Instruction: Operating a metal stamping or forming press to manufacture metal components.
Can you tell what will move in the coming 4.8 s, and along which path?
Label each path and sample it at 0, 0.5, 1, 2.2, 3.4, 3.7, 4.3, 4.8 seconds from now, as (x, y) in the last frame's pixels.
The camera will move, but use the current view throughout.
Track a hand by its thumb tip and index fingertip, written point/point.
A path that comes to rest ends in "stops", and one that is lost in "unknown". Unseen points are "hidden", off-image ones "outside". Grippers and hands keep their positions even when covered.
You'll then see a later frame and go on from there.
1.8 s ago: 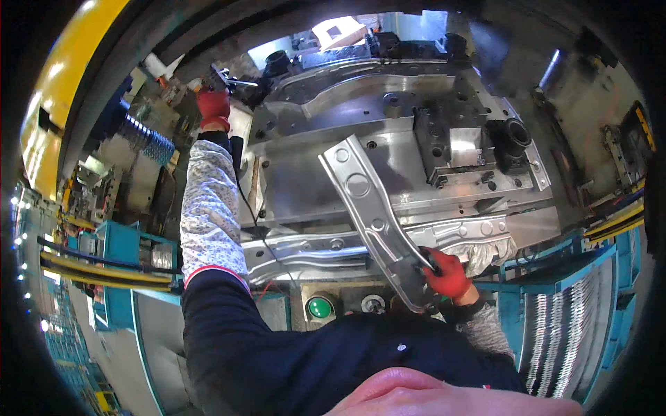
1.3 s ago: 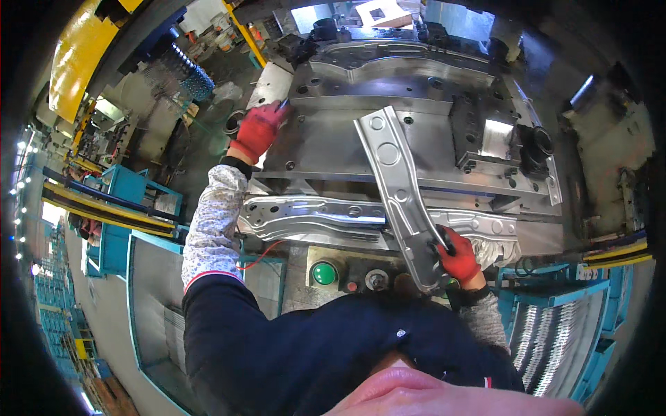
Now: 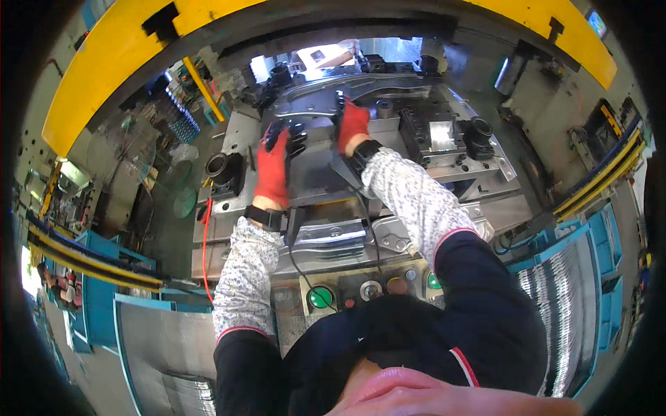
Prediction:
stack of stamped steel brackets: (325, 240) (325, 240) (325, 240) (325, 240) (299, 250) (300, 258) (298, 276) (300, 285)
left hand: (286, 137)/(285, 124) (293, 187)/(280, 163) (295, 186)/(284, 164) (299, 184)/(288, 168) (235, 261)/(236, 256) (245, 287)/(251, 276) (253, 318)/(259, 305) (259, 331)/(259, 306)
right hand: (343, 94)/(341, 103) (334, 119)/(334, 91) (325, 110)/(323, 82) (319, 77)/(322, 72) (293, 275)/(286, 274) (292, 276)/(286, 273) (286, 286)/(291, 298) (295, 291)/(291, 289)

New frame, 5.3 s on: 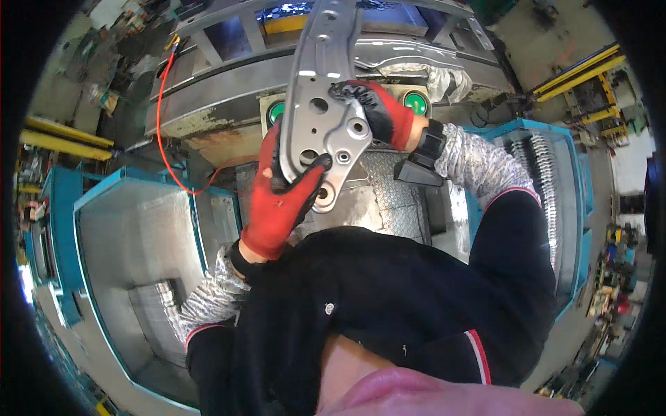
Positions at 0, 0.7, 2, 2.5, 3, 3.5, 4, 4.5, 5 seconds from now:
stack of stamped steel brackets: (323, 88) (448, 54) (496, 112) (339, 152) (170, 277) (170, 276) (163, 250) (179, 232) (163, 263)
left hand: (320, 171)/(292, 125) (419, 152)/(415, 73) (336, 174)/(338, 153) (280, 248)/(261, 194) (150, 301)/(147, 281) (130, 319)/(133, 304) (124, 290)/(125, 271) (134, 275)/(146, 264) (156, 288)/(153, 287)
right hand: (340, 97)/(329, 96) (463, 67)/(439, 50) (487, 177)/(485, 146) (381, 148)/(357, 159) (205, 299)/(196, 296) (188, 255)/(187, 257) (175, 224)/(175, 230) (176, 223)/(177, 230) (170, 240)/(173, 245)

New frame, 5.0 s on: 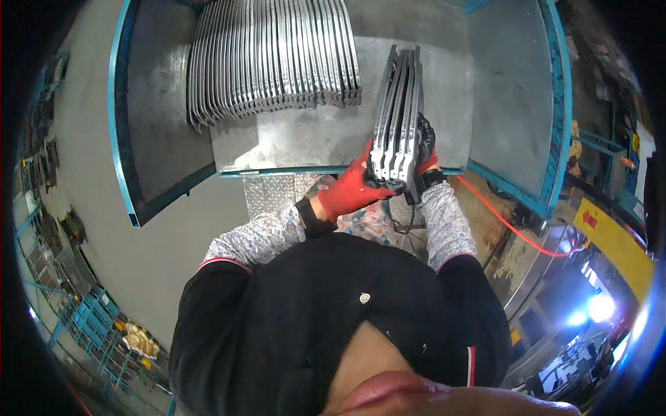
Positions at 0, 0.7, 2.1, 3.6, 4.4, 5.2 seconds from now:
stack of stamped steel brackets: (399, 116) (376, 46) (305, 87) stops
left hand: (395, 193)/(383, 137) (394, 115)/(365, 80) (345, 147)/(349, 143) (332, 214)/(342, 201) (381, 267)/(392, 251) (476, 337)/(487, 338)
right hand: (420, 123)/(408, 115) (386, 56)/(372, 56) (409, 81)/(398, 79) (354, 317)/(353, 311) (327, 318)/(325, 311) (427, 365)/(435, 366)

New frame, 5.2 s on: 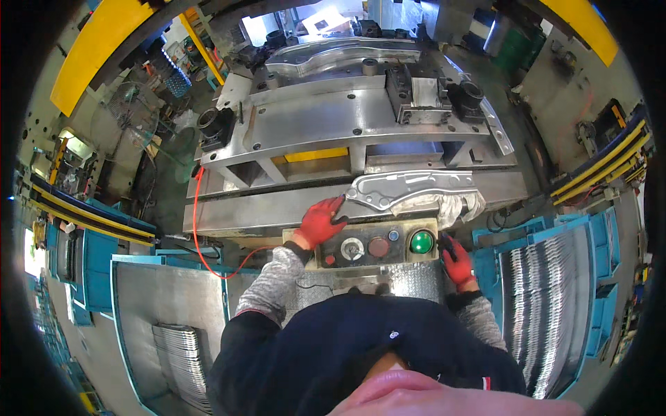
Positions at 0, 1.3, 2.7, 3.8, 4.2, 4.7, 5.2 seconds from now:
curved stamped steel bracket: (411, 186) (411, 186) (408, 185) (438, 162) (344, 135) (321, 149) (304, 132)
left hand: (341, 219)/(340, 197) (297, 257)/(287, 251) (361, 190)/(350, 188) (332, 224)/(335, 211) (300, 244)/(300, 233) (298, 252)/(298, 245) (257, 225)/(255, 212)
right hand: (444, 252)/(446, 235) (423, 251)/(428, 243) (398, 204)/(390, 201) (465, 182)/(459, 170) (359, 120)/(364, 131) (337, 151)/(339, 143) (319, 160)/(325, 147)

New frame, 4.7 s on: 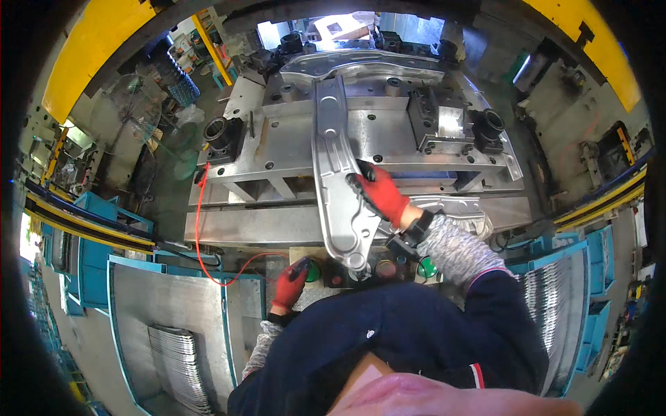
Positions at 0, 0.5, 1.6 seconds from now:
curved stamped steel bracket: (359, 61) (359, 61) (397, 51)
curved stamped steel bracket: (339, 175) (317, 152) (412, 224)
left hand: (305, 271)/(306, 263) (267, 247)/(264, 232) (352, 66)/(357, 34)
right hand: (354, 175)/(356, 165) (333, 181)/(340, 166) (438, 275)/(447, 253)

